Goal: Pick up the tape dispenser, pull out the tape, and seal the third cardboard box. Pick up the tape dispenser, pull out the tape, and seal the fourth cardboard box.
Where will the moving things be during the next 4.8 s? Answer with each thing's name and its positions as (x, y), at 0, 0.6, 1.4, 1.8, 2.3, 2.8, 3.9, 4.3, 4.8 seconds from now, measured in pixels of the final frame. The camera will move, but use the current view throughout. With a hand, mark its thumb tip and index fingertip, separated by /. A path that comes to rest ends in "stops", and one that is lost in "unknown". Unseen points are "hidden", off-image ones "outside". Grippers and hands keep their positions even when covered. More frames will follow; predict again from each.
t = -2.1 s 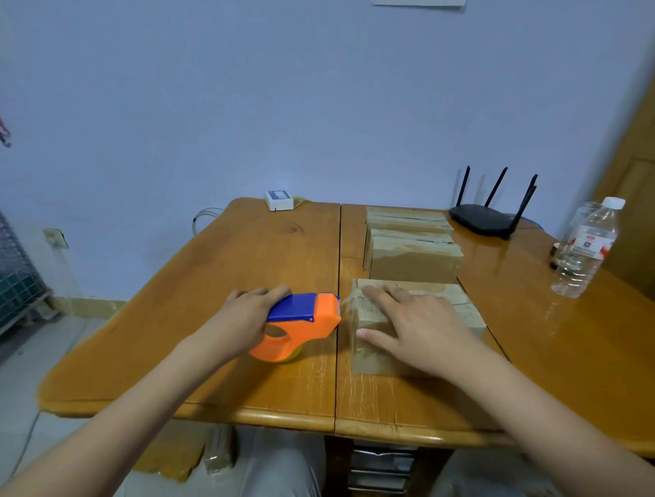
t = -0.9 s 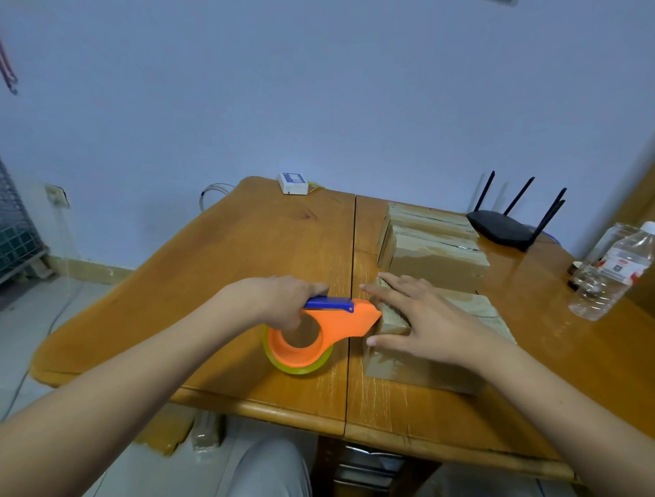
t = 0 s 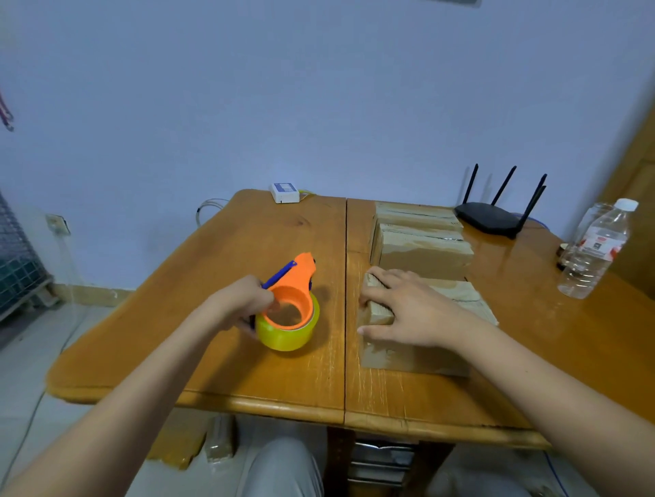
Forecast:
orange and blue tape dispenser with yellow tape roll: (289, 306) (286, 321) (334, 350) (334, 350) (334, 350) (334, 350) (334, 350) (334, 350) (293, 327)
brown cardboard box: (420, 327) (420, 327) (423, 326) (424, 292) (426, 324) (426, 327) (435, 324) (430, 328) (430, 328)
left hand: (270, 305)/(265, 305) (273, 315)/(259, 311) (379, 270)/(353, 282) (363, 239)/(363, 251) (386, 283)/(373, 268) (385, 287)/(382, 267) (425, 301)/(398, 257) (315, 277)/(303, 248) (272, 319)/(261, 307)
right hand: (358, 329)/(357, 303) (356, 331)/(357, 308) (468, 277)/(478, 298) (504, 255)/(467, 276) (476, 293)/(482, 283) (475, 286)/(467, 284) (453, 301)/(459, 291) (451, 267)/(452, 245) (383, 252)/(375, 242)

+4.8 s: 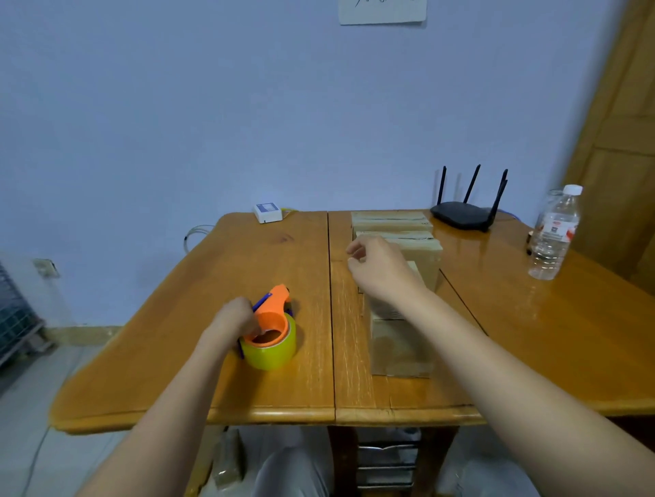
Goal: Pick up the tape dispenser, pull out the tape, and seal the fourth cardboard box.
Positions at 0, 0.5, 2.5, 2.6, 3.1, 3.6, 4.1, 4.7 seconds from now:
orange and blue tape dispenser with yellow tape roll: (269, 329) (307, 279) hidden (349, 298) (333, 290) (340, 288) (386, 308) (412, 338)
left hand: (262, 332)/(250, 322) (290, 293)/(304, 256) unknown
right hand: (354, 257)/(347, 249) (354, 242)/(354, 231) (387, 261)/(389, 267) (394, 257)/(394, 263) (426, 265)/(421, 267) (441, 285)/(423, 280) (442, 300)/(443, 289) (449, 316)/(449, 316)

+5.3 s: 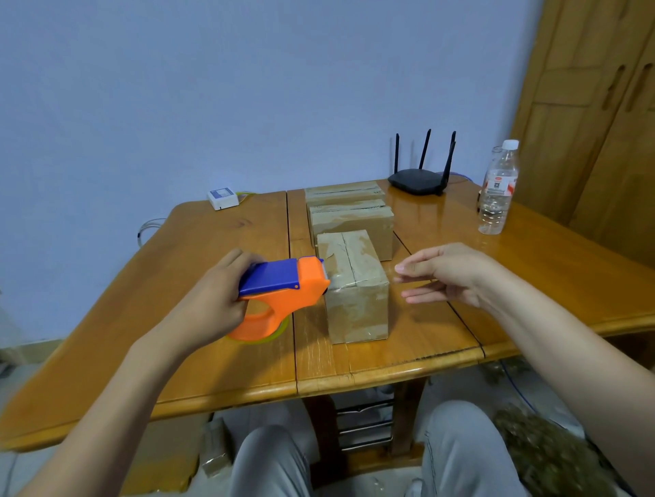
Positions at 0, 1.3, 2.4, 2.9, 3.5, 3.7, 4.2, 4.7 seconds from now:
left hand: (243, 295)/(270, 266) (248, 298)/(270, 269) (250, 303)/(271, 277) (252, 303)/(273, 278) (255, 302)/(275, 278) stops
right hand: (396, 274)/(396, 273) (392, 279)/(400, 265) (388, 272)/(387, 283) (388, 283)/(391, 279) (385, 272)/(378, 267) (376, 271)/(369, 267) (380, 290)/(371, 280) (382, 294)/(373, 279)

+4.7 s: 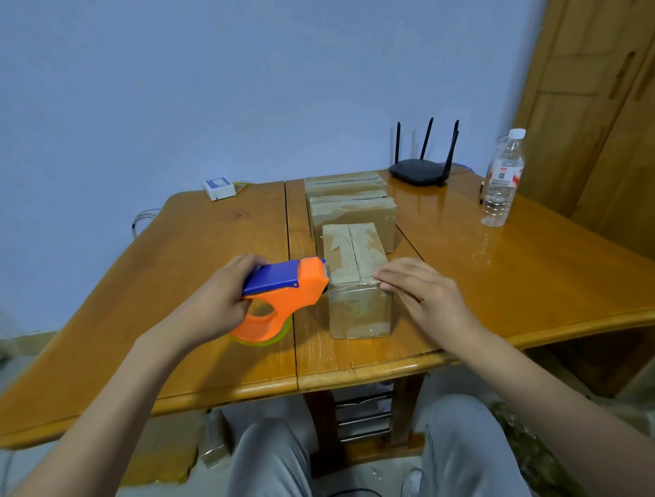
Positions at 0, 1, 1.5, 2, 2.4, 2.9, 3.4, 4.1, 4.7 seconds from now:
orange and blue tape dispenser with yellow tape roll: (278, 297) (277, 297) (277, 296) (276, 296) (272, 293) (242, 300) (252, 300) (195, 271) (246, 300)
left hand: (257, 297)/(275, 271) (253, 294)/(275, 269) (252, 294)/(274, 268) (252, 296)/(273, 271) (247, 291)/(269, 265) (207, 291)/(241, 272) (228, 276)/(266, 270) (185, 243)/(209, 244) (243, 294)/(229, 291)
right hand: (386, 288)/(376, 272) (395, 288)/(394, 287) (352, 277)/(349, 252) (340, 289)/(333, 267) (342, 281)/(333, 269) (341, 281)/(331, 266) (332, 288)/(315, 272) (333, 276)/(315, 260) (344, 265)/(332, 252)

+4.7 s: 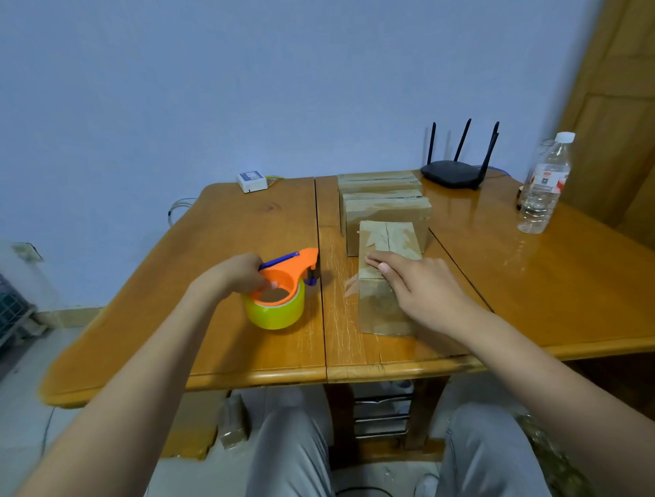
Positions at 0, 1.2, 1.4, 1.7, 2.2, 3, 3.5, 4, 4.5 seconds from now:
left hand: (276, 283)/(262, 279) (356, 284)/(359, 280) (359, 287)/(358, 278) (362, 286)/(357, 277) (382, 270)/(383, 257) (364, 285)/(374, 267) (362, 283)/(371, 266) (365, 280)/(372, 264) (358, 270)/(354, 255)
right hand: (380, 261)/(368, 247) (384, 269)/(370, 250) (383, 269)/(370, 250) (385, 267)/(372, 252) (395, 270)/(388, 256) (418, 290)/(411, 264) (423, 281)/(414, 263) (436, 272)/(417, 265) (438, 275)/(425, 262)

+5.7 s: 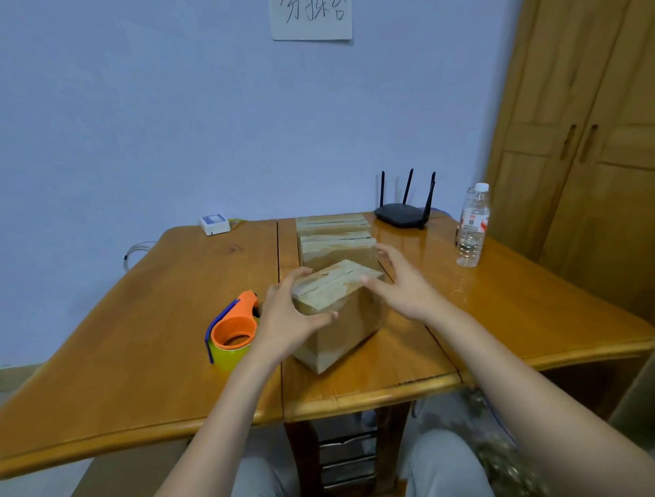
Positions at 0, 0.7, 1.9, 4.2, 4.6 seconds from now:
orange and blue tape dispenser with yellow tape roll: (233, 331) (233, 331) (238, 333) (228, 328) (209, 333)
left hand: (338, 311)/(315, 269) (309, 296)/(296, 259) (235, 331)/(218, 322) (216, 336)/(235, 326) (202, 336)/(225, 320)
right hand: (359, 276)/(371, 244) (348, 315)/(366, 273) (325, 264)/(319, 251) (334, 264)/(341, 266) (359, 273)/(350, 274)

